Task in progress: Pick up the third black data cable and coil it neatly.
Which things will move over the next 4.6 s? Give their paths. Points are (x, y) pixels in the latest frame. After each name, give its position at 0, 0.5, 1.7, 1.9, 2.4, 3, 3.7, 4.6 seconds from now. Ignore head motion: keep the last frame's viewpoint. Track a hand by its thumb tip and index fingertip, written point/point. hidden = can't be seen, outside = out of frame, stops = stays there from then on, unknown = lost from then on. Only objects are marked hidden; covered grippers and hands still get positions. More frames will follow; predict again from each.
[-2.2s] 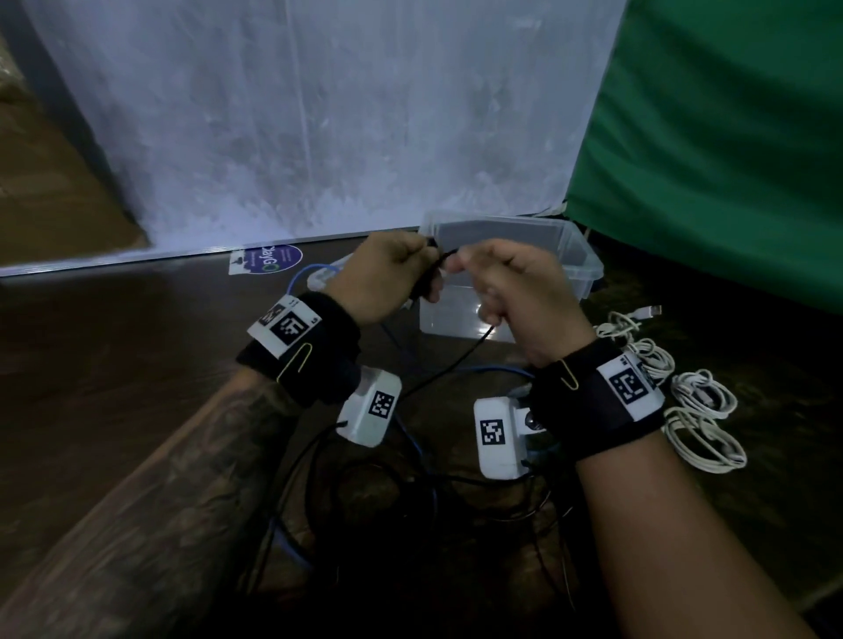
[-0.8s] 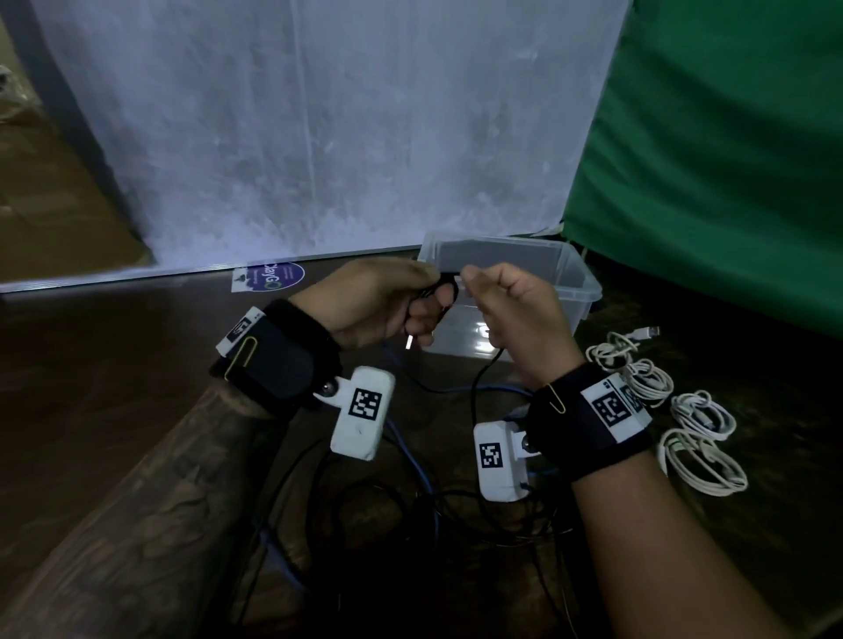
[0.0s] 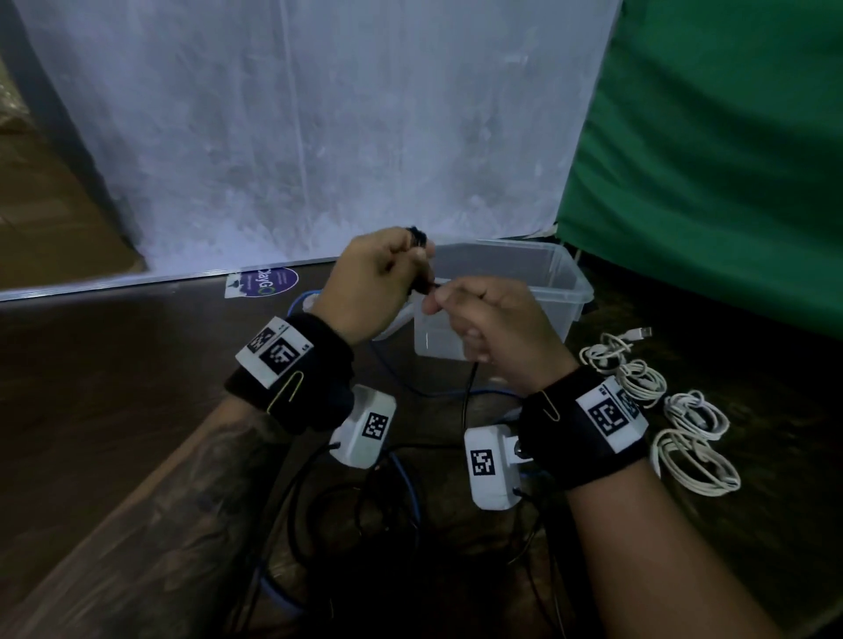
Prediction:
long black data cable: (420, 261) (428, 265) (434, 298) (426, 269) (398, 252) (421, 287) (400, 283) (434, 279)
left hand: (413, 251)/(417, 271) (410, 227)/(420, 256) (434, 270)/(449, 294) (414, 235)/(435, 240) (396, 229)/(410, 244) (426, 259)/(415, 299) (403, 243)/(382, 280) (412, 230)/(417, 264)
right hand: (445, 289)/(431, 312) (469, 275)/(452, 293) (468, 269)/(468, 284) (454, 281)/(441, 301) (413, 333)/(396, 349) (440, 294)/(444, 306) (499, 254)/(500, 257) (447, 283)/(454, 308)

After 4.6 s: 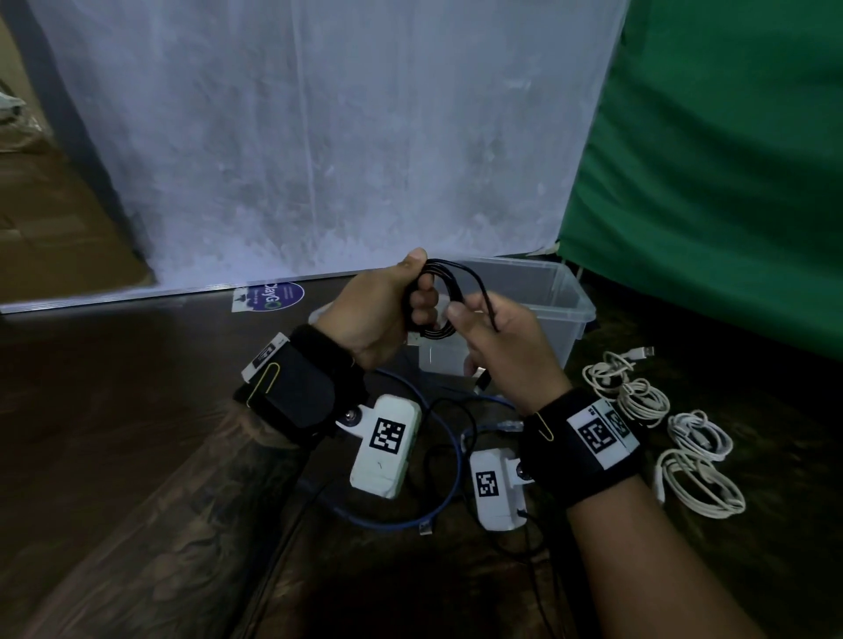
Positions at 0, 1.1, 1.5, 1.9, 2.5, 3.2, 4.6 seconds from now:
long black data cable: (441, 298) (452, 316) (472, 325) (453, 321) (457, 337) (453, 339) (451, 322)
left hand: (420, 251)/(425, 284) (442, 276)/(461, 303) (475, 319)/(463, 323) (485, 311)/(471, 321) (481, 315)/(460, 332) (472, 312)/(457, 337) (449, 288)/(466, 299)
right hand: (454, 302)/(460, 327) (435, 320)/(464, 275) (486, 281)/(480, 290) (467, 286)/(468, 290) (485, 285)/(474, 307) (476, 294)/(456, 297) (468, 313)/(461, 307)

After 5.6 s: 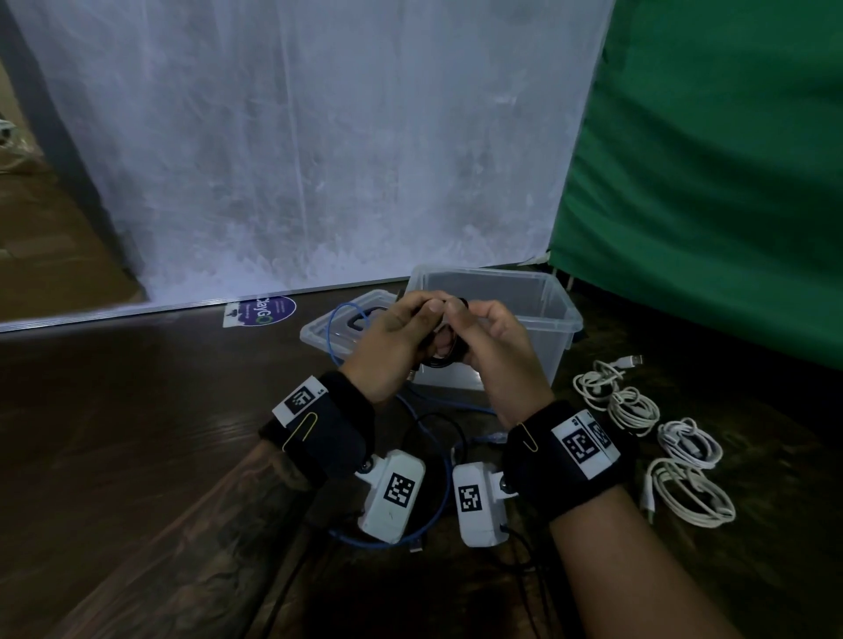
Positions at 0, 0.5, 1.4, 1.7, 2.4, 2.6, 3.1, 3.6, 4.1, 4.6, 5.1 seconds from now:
long black data cable: (444, 336) (444, 341) (436, 342) (434, 343) (436, 344) (452, 344) (444, 341) (449, 339) (450, 332) (543, 411) (599, 500)
short black USB cable: (441, 427) (441, 427) (441, 427) (441, 427) (441, 427) (441, 427) (441, 427) (441, 427) (441, 427) (441, 427) (434, 489)
left hand: (436, 303)/(453, 308) (455, 327)/(459, 316) (456, 328)/(454, 325) (454, 325)/(448, 330) (460, 321)/(448, 336) (464, 346)/(469, 319) (451, 308)/(451, 321) (454, 320)/(460, 313) (449, 309)/(462, 294) (485, 416)/(504, 399) (422, 385)/(440, 396)
right hand: (449, 304)/(452, 309) (458, 306)/(470, 324) (458, 318)/(464, 323) (460, 312)/(460, 321) (467, 308)/(452, 310) (486, 300)/(471, 309) (468, 304)/(463, 297) (491, 293)/(493, 289) (461, 322)/(472, 283) (547, 382)/(548, 361) (591, 466)/(552, 445)

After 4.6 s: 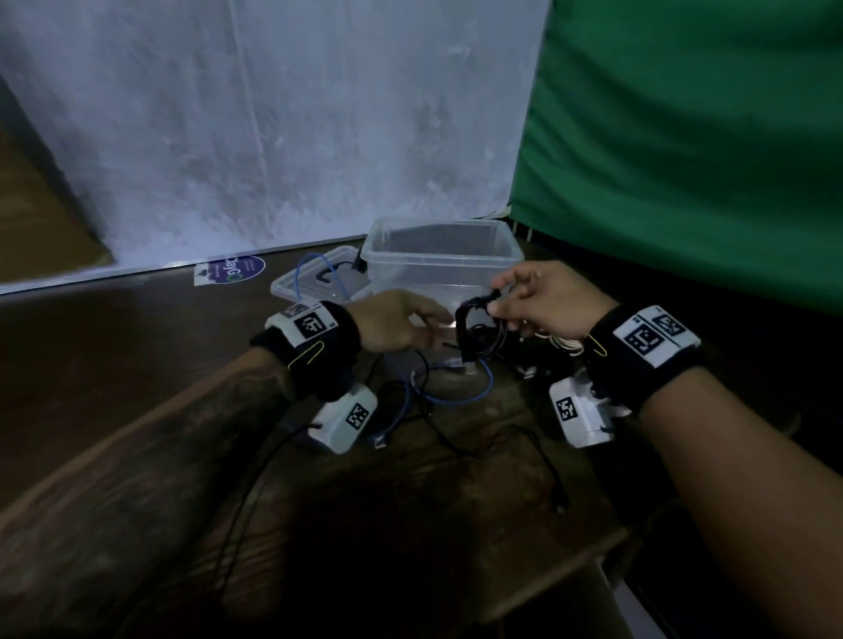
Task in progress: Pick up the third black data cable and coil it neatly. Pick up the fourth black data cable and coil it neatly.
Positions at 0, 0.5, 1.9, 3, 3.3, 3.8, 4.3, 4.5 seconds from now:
long black data cable: (481, 327) (527, 395) (527, 395) (527, 395) (527, 395) (527, 395) hidden hidden
short black USB cable: (428, 408) (392, 396) (363, 290) (450, 261) (435, 248) (424, 242) (443, 223) (399, 195)
left hand: (437, 340)/(454, 326) (381, 315)/(397, 323) (400, 237)/(402, 252) (450, 299)/(448, 289) (438, 301)/(423, 296) (359, 266)/(356, 260) (394, 298)/(391, 312) (366, 262)/(377, 260)
right hand: (488, 307)/(490, 290) (526, 375)/(495, 361) (388, 237)/(398, 236) (454, 197)/(455, 222) (456, 202)/(459, 230) (500, 203)/(498, 221) (515, 179)/(506, 184) (476, 199)/(466, 191)

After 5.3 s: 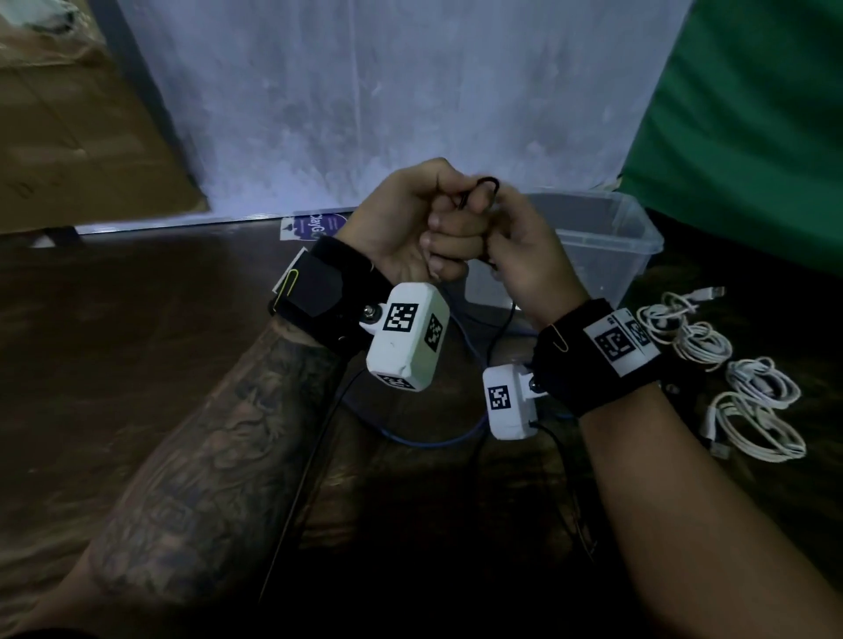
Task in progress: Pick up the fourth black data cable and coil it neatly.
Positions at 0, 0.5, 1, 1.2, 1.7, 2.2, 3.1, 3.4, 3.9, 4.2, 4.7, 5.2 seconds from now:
short black USB cable: (485, 191) (446, 205) (433, 217) (472, 231) (503, 236) (474, 206) (499, 241) (473, 213) (477, 250) (490, 215) (458, 209) (471, 218)
left hand: (474, 190)/(478, 206) (432, 169)/(450, 157) (435, 184)/(447, 187) (481, 214)/(488, 228) (500, 231)/(521, 254) (465, 177)/(482, 164) (502, 232)/(516, 246) (459, 177)/(478, 172) (490, 221)/(494, 261) (472, 177)/(475, 195) (434, 160)/(422, 182) (456, 172)/(434, 197)
right hand: (475, 232)/(470, 196) (458, 247)/(442, 267) (477, 241)/(480, 271) (512, 208)/(501, 238) (553, 182)/(538, 217) (480, 250)/(466, 274) (518, 220)/(524, 220) (487, 250)/(467, 252) (507, 220)/(507, 243) (507, 223)/(496, 240) (477, 262)/(461, 270) (475, 277)/(470, 269)

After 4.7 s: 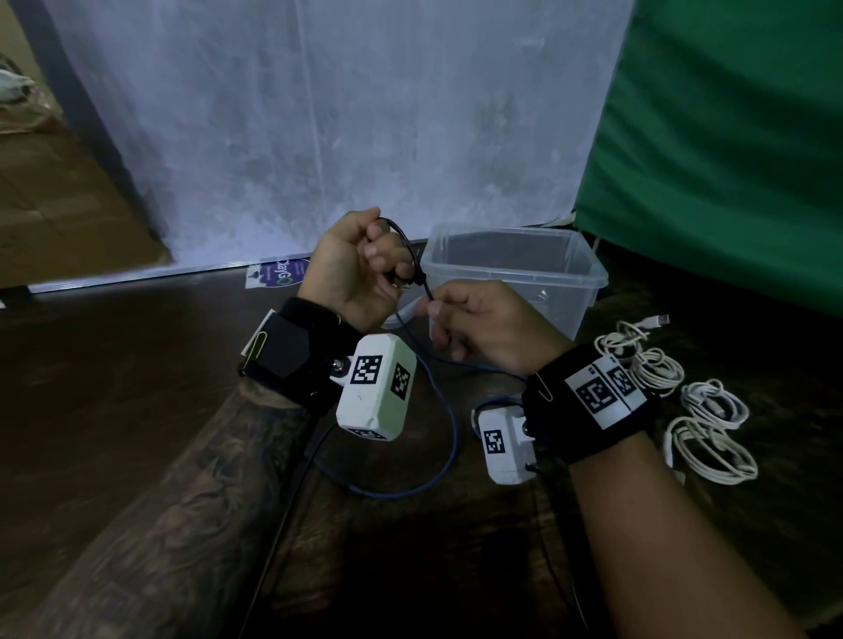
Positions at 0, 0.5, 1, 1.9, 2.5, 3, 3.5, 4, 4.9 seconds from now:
short black USB cable: (410, 258) (422, 266) (417, 259) (440, 308) (433, 273) (445, 268) (463, 296) (471, 286) (455, 276)
left hand: (383, 214)/(371, 236) (404, 224)/(382, 251) (390, 215)/(368, 241) (461, 286)/(467, 305) (437, 245)/(459, 262) (431, 241)/(443, 254) (457, 267)/(456, 261) (453, 268)/(459, 271) (449, 249)/(466, 241)
right hand: (432, 307)/(418, 314) (432, 320)/(426, 314) (439, 301)/(440, 293) (464, 261)/(459, 267) (457, 266)/(446, 267) (460, 262)/(455, 264) (469, 257)/(464, 264) (489, 247)/(485, 241) (467, 254)/(447, 273)

